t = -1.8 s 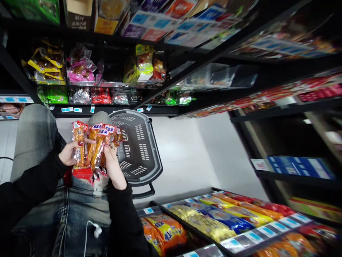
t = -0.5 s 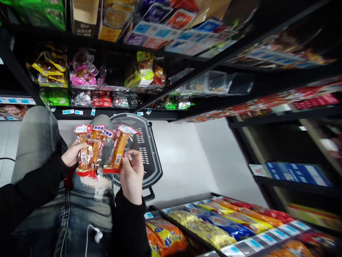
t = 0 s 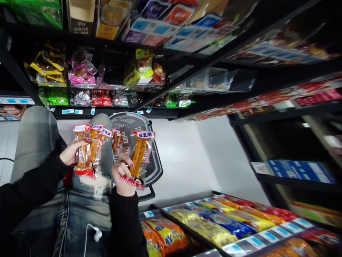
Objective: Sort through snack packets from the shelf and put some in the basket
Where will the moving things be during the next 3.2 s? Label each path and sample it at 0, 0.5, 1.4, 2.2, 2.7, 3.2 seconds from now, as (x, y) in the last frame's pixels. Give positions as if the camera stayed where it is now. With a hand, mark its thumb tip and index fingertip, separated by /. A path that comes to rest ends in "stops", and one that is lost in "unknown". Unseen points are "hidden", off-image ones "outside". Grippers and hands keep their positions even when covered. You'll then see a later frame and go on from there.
orange snack stick packet: (139, 157) (126, 153) (105, 147) hidden hidden hidden
orange snack stick packet: (82, 149) (82, 149) (85, 153) (116, 151) (129, 157) (118, 152)
left hand: (90, 142)/(95, 139) (89, 142)/(94, 140) (91, 144)/(97, 142) (96, 151)/(100, 138) (96, 148)/(81, 126) (96, 149)/(91, 129)
right hand: (127, 155)/(133, 156) (136, 156)/(119, 150) (107, 150)/(104, 153) (118, 155)/(124, 161) (136, 152)/(121, 146) (116, 154)/(114, 154)

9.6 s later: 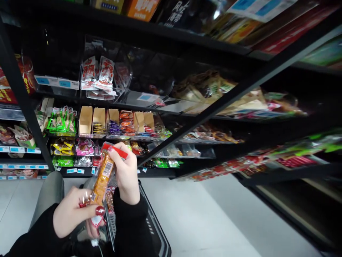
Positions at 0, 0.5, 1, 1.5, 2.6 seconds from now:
orange snack stick packet: (103, 180) (105, 182) (95, 183) (92, 183) (109, 187)
left hand: (105, 207)/(100, 215) (79, 174)/(87, 167) (78, 159)/(89, 152) (85, 160)/(96, 154) (108, 184)/(110, 171)
right hand: (108, 148)/(111, 155) (116, 193)/(119, 189) (104, 208)/(103, 205) (95, 204)/(97, 189) (111, 202)/(102, 198)

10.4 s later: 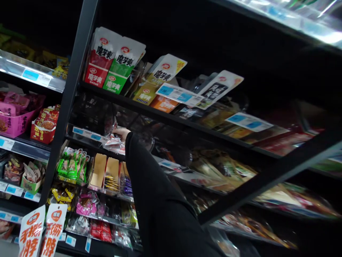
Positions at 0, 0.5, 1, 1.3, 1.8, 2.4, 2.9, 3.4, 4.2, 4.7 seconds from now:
small bunch of white and orange snack pouches: (113, 136) (128, 146) (157, 166) outside outside hidden hidden hidden hidden hidden

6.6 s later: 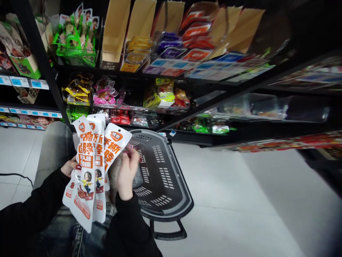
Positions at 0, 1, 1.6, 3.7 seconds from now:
bunch of white and orange snack pouches: (90, 170) (91, 162) (87, 160) (87, 175)
white and orange snack pouch: hidden (145, 188) (146, 182) (115, 156)
left hand: (84, 159)/(91, 155) (85, 160)/(88, 151) (81, 156)/(87, 152) (76, 172)/(91, 163)
right hand: (121, 153)/(118, 149) (151, 165)/(131, 162) (137, 158)/(126, 153) (111, 162)/(108, 157)

